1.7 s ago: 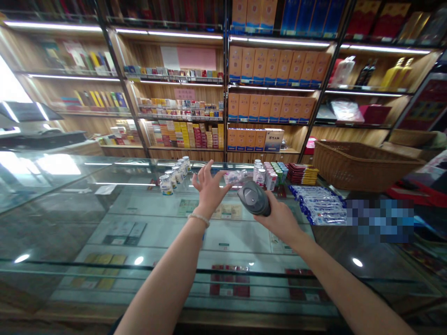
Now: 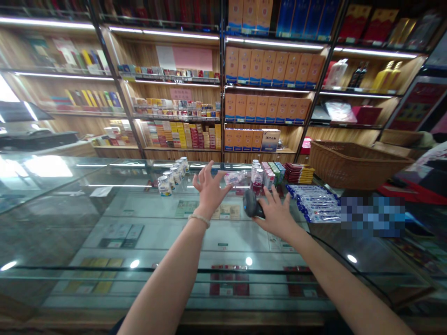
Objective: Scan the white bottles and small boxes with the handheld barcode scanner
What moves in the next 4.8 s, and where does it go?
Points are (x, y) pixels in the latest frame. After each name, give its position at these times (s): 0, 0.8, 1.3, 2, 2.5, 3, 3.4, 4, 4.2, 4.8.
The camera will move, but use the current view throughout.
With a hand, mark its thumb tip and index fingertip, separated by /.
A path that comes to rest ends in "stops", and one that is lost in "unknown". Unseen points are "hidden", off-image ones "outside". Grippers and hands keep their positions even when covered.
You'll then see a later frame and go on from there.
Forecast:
small white bottle with pink label: (236, 178) (240, 179) (245, 178) (242, 177) (244, 180) (247, 179) (243, 179) (226, 176) (212, 180) (198, 190)
left hand: (230, 186)/(227, 176) (234, 187)/(232, 177) (241, 187)/(235, 175) (240, 186)/(233, 177) (247, 192)/(238, 179) (246, 189)/(241, 184) (240, 187)/(238, 182) (225, 184)/(223, 182) (211, 189)/(207, 188) (197, 199)/(196, 198)
right hand: (254, 218)/(259, 205) (254, 173)/(252, 177) (254, 171)/(252, 173) (252, 172)/(251, 172) (252, 172)/(252, 171) (250, 174)/(249, 170) (245, 178)/(247, 174) (227, 173)/(230, 176) (212, 179)/(215, 181) (199, 189)/(202, 190)

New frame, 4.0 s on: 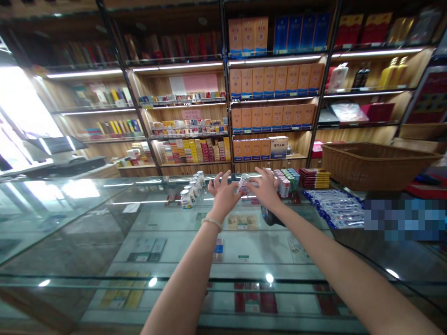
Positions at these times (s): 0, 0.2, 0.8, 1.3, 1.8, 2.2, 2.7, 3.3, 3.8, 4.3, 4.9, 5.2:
small white bottle with pink label: (243, 184) (230, 189) (217, 200) (218, 200) (218, 201) (216, 198) (213, 190) (209, 184) (209, 181) (208, 180) stops
left hand: (243, 192)/(240, 190) (229, 198)/(226, 197) (217, 208)/(216, 208) (218, 209)/(215, 202) (211, 212)/(208, 185) (212, 213)/(205, 187) (210, 212)/(202, 188) (211, 214)/(204, 193) unknown
right hand: (244, 181)/(246, 184) (230, 188)/(233, 189) (218, 199)/(221, 199) (222, 199)/(223, 191) (223, 209)/(219, 193) (221, 203)/(216, 191) (218, 195)/(214, 183) (214, 189)/(211, 177) (213, 186)/(210, 175) (213, 185)/(209, 175) (209, 186)/(210, 173) (211, 189)/(210, 176)

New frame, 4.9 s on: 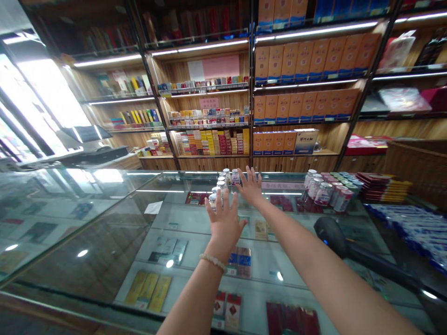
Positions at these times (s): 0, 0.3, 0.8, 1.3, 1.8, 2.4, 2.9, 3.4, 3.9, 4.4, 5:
small white bottle with pink label: (323, 195) (323, 195) (323, 195) (323, 195) (323, 195) (323, 195) (323, 195) (323, 195) (321, 188) (321, 190) (329, 176)
left hand: (244, 221)/(235, 194) (244, 215)/(235, 191) (255, 213)/(246, 189) (259, 211)/(254, 190) (262, 208)/(254, 187) (301, 194)/(295, 173) (317, 188)/(315, 170) (318, 188)/(321, 172) (314, 191)/(317, 176) (311, 193)/(312, 179) (325, 183)/(315, 169)
right hand: (238, 185)/(239, 170) (242, 189)/(240, 174) (263, 193)/(261, 174) (328, 191)/(323, 174) (344, 193)/(341, 175) (354, 189)/(351, 174) (349, 191)/(346, 176) (331, 185)/(331, 172) (323, 186)/(324, 176) (324, 186)/(322, 181) (333, 166)/(330, 162)

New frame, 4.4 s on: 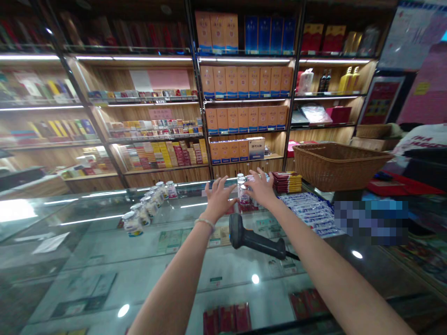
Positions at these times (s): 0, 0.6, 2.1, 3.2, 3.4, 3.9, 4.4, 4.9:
small white bottle with pink label: (244, 195) (239, 183) (229, 203) (230, 207) (231, 207) (235, 201) (229, 202) (232, 207)
left hand: (235, 199)/(235, 187) (236, 190)/(230, 179) (227, 212)/(222, 215) (229, 212)/(224, 210) (229, 213)/(226, 212) (230, 213)/(228, 206) (222, 209)/(222, 205) (222, 213)/(221, 212)
right hand: (245, 191)/(245, 188) (239, 176)/(240, 172) (232, 223)/(232, 187) (229, 224)/(233, 188) (232, 224)/(233, 192) (233, 214)/(242, 187) (236, 214)/(240, 190) (240, 210)/(238, 190)

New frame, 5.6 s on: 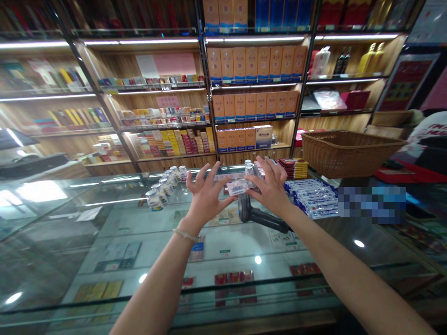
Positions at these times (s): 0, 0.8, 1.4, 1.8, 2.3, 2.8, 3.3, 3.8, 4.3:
black handheld barcode scanner: (258, 216) (258, 216) (246, 207) (247, 202) (245, 205) (245, 206) (246, 201) (246, 200) (246, 205)
small white bottle with pink label: (238, 187) (229, 184) (228, 184) (225, 183) stops
left hand: (235, 197)/(230, 181) (225, 190)/(221, 181) (224, 192)/(219, 182) (220, 192)/(215, 182) (218, 190)/(212, 181) (216, 190)/(211, 181) unknown
right hand: (246, 189)/(246, 178) (243, 223)/(250, 188) (248, 224)/(254, 205) (252, 211)/(253, 203) (249, 220)/(245, 202) (249, 221)/(248, 204) (249, 217)/(250, 199) (253, 212)/(253, 202) (251, 217)/(250, 203)

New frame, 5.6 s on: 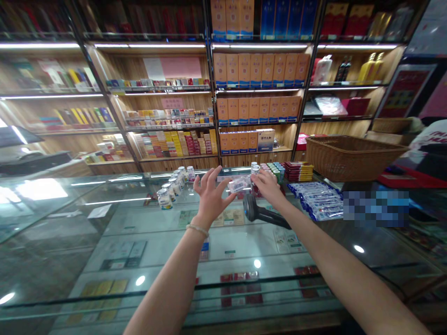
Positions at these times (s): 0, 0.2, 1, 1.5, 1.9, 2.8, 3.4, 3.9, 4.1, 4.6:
small white bottle with pink label: (239, 185) (241, 185) (242, 186) (242, 186) (242, 185) (242, 180) (203, 186) (198, 197) stops
left hand: (235, 192)/(231, 181) (236, 192)/(233, 181) (240, 195)/(235, 188) (241, 196)/(235, 190) (242, 194)/(236, 189) (236, 188)/(237, 188) (194, 194)/(197, 195) (190, 205)/(194, 207) (192, 206)/(195, 208) (189, 207)/(190, 189)
right hand: (251, 175)/(250, 181) (251, 176)/(251, 181) (252, 182)/(250, 178) (254, 179)/(249, 174) (243, 184)/(245, 181) (243, 180)/(245, 181) (203, 188)/(206, 187) (200, 200)/(202, 199) (200, 201)/(202, 200) (204, 206)/(200, 188)

